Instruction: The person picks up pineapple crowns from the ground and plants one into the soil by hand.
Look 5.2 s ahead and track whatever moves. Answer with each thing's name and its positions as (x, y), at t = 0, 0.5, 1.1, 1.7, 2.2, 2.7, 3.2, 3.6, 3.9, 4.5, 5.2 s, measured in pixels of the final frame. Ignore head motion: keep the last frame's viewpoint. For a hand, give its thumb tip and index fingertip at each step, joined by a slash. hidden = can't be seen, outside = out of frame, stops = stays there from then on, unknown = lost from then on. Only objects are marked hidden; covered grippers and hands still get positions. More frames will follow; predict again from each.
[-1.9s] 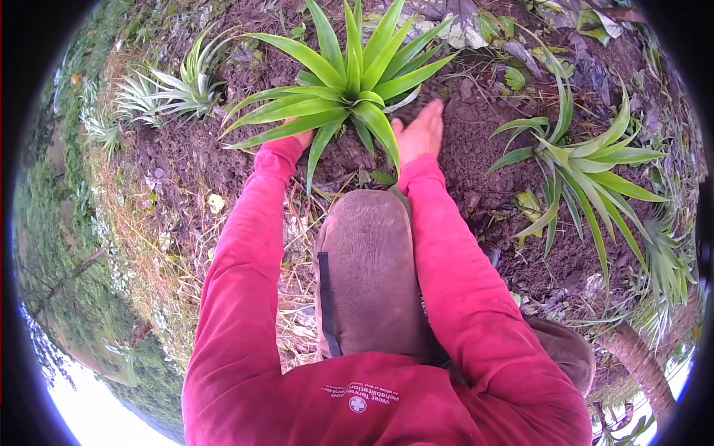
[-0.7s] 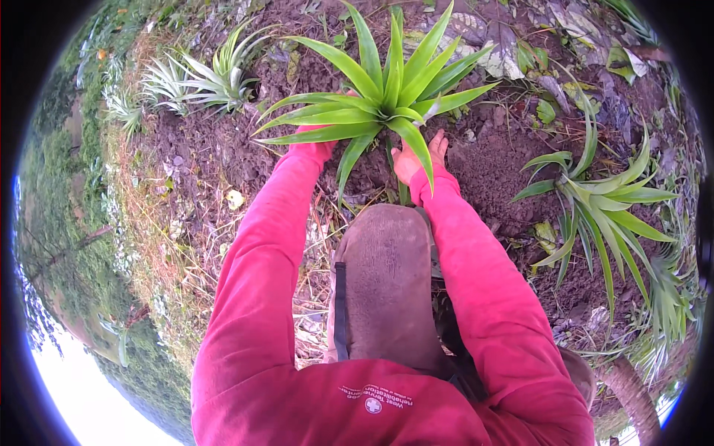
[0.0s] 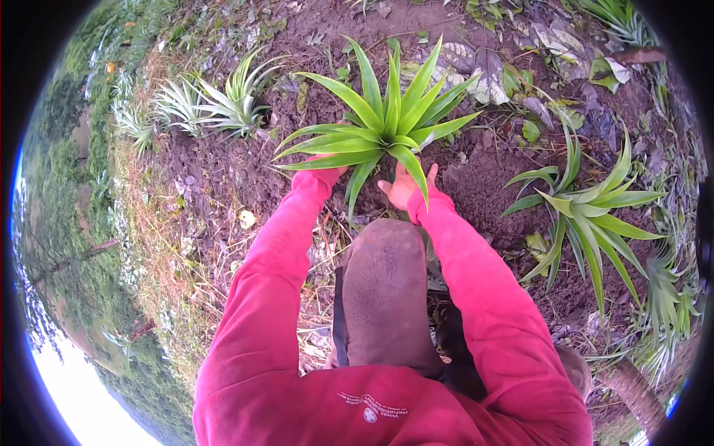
left hand: (351, 144)/(353, 128) (346, 167)/(341, 150) (454, 188)/(448, 185) (406, 139)/(403, 124) (436, 163)/(436, 153) (472, 252)/(488, 228) (478, 256)/(483, 239) (285, 198)/(281, 186) (342, 112)/(335, 97) (364, 122)/(360, 105) (356, 130)/(356, 113)
right hand: (384, 181)/(402, 150) (371, 190)/(386, 164) (507, 306)/(503, 287) (502, 319)/(491, 295) (498, 327)/(487, 299) (499, 328)/(488, 303) (504, 321)/(492, 298) (507, 319)/(496, 296) (507, 324)/(499, 302) (508, 318)/(501, 297) (507, 311)/(499, 293)

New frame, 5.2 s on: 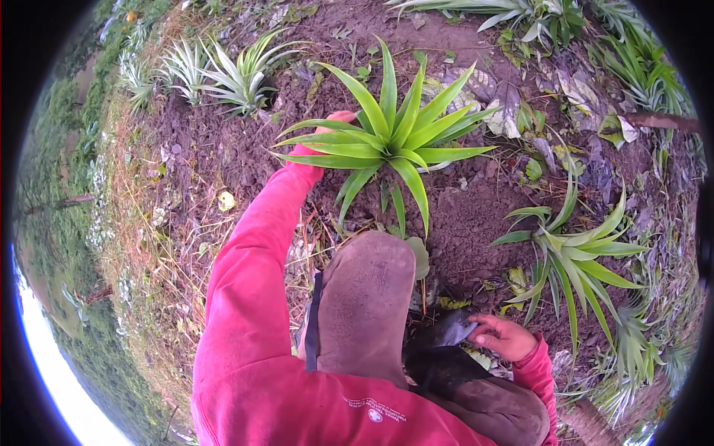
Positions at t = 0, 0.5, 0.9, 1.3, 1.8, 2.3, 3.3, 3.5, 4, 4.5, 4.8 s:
left hand: (359, 137)/(362, 120) (347, 150)/(347, 127) (342, 210)/(332, 185) (306, 131)/(311, 124) (365, 127)/(367, 117) (368, 134)/(370, 122) (314, 222)/(311, 220) (306, 268)/(303, 265) (270, 374)/(262, 372) (231, 413)/(227, 382) (211, 426)/(206, 397)
right hand: (480, 339)/(473, 320) (468, 338)/(460, 321) (466, 344)/(458, 326) (456, 341)/(446, 325) (456, 335)/(448, 318) (448, 338)/(438, 322) (521, 320)/(499, 308) (515, 320)/(493, 313) (458, 388)/(437, 391) (498, 409)/(474, 390) outside/(339, 419)

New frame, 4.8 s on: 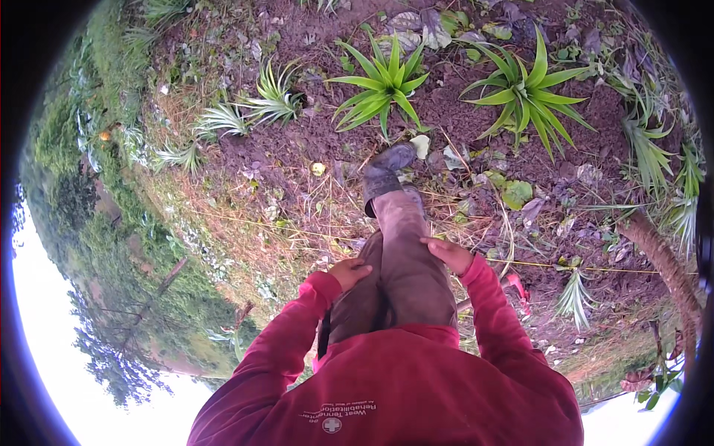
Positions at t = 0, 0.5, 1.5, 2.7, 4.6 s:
left hand: (371, 264)/(365, 260) (323, 99)/(314, 94) (370, 118)/(360, 116) (256, 166)/(255, 170) (251, 99)/(257, 89)
right hand: (434, 244)/(431, 236) (375, 225)/(405, 204) (360, 209)/(389, 197) (426, 225)/(425, 225) (288, 239)/(308, 218)

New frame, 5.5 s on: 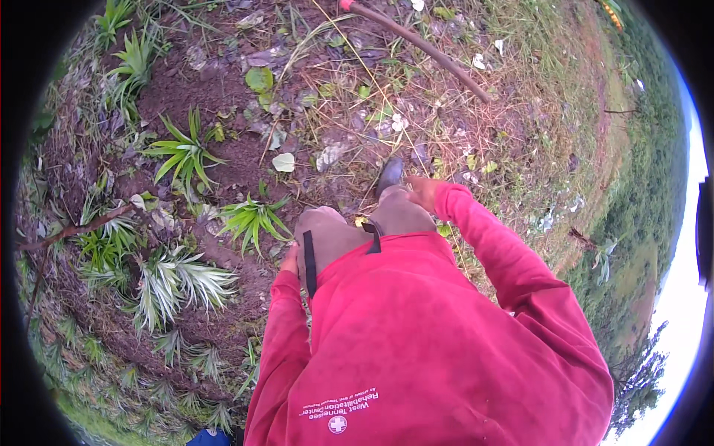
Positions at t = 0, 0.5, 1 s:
left hand: (296, 242)/(300, 251) (377, 166)/(364, 162) (428, 129)/(415, 136)
right hand: (407, 197)/(408, 182) (480, 221)/(476, 229) (485, 184)/(484, 184)

